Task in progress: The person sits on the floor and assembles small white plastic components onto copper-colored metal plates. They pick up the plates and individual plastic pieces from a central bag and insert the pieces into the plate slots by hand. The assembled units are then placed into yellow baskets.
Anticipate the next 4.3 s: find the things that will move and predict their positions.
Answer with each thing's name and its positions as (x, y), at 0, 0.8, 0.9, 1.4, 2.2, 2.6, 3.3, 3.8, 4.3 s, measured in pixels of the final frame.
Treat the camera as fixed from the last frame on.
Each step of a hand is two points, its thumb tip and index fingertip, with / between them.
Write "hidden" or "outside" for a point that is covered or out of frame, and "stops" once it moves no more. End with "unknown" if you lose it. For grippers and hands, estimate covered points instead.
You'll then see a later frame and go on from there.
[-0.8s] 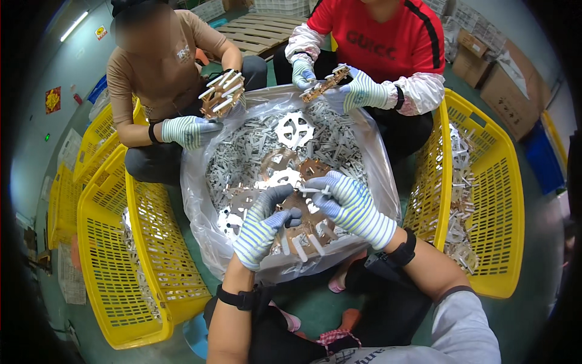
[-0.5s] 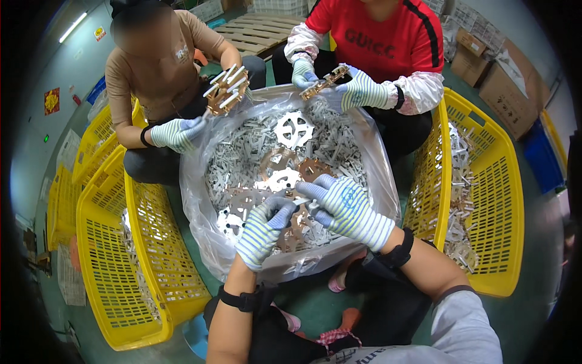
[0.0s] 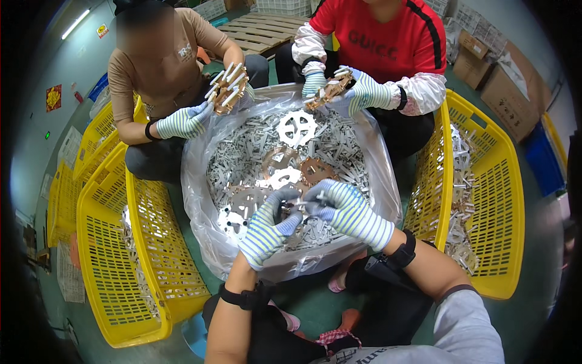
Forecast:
small white plastic strip: (307, 203) (298, 196) (297, 195) (296, 198) (306, 197) hidden hidden hidden (316, 186)
left hand: (298, 214)/(292, 192) (290, 212)/(298, 190) (291, 213)/(299, 190) (306, 211)/(298, 191) (299, 208)/(298, 200) (295, 209)/(292, 202) (305, 214)/(296, 190) (301, 210)/(296, 195) (277, 200)/(273, 190)
right hand: (310, 210)/(306, 199) (303, 216)/(296, 210) (303, 216)/(296, 210) (304, 220)/(295, 213) (306, 219)/(300, 211) (308, 218)/(307, 208) (307, 213)/(301, 205) (301, 217)/(294, 213) (324, 193)/(311, 182)

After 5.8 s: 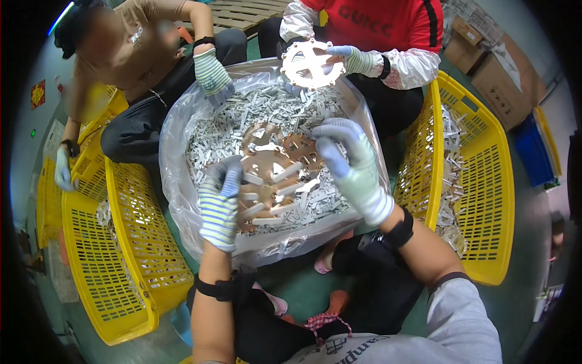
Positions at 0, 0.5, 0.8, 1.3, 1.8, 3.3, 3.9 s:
copper plate with white plastic pieces: (272, 187) (270, 200) (270, 200) (286, 207) (283, 207) (288, 201) (291, 185)
small white plastic strip: (287, 172) (287, 177) (287, 186) hidden hidden (303, 183) (310, 167)
small white plastic strip: hidden hidden hidden hidden hidden (280, 163) (292, 142)
left hand: (239, 166)/(244, 163) (236, 174)/(241, 168) (248, 185)/(252, 170) (275, 189)/(277, 172) (284, 193)/(274, 176) (256, 189)/(257, 173) (253, 189)/(248, 166)
right hand: (319, 154)/(316, 141) (321, 205)/(317, 200) (325, 177)/(310, 158) (289, 196)/(288, 182) (287, 200)/(287, 185) (301, 165)/(290, 158) (316, 146)/(304, 141)

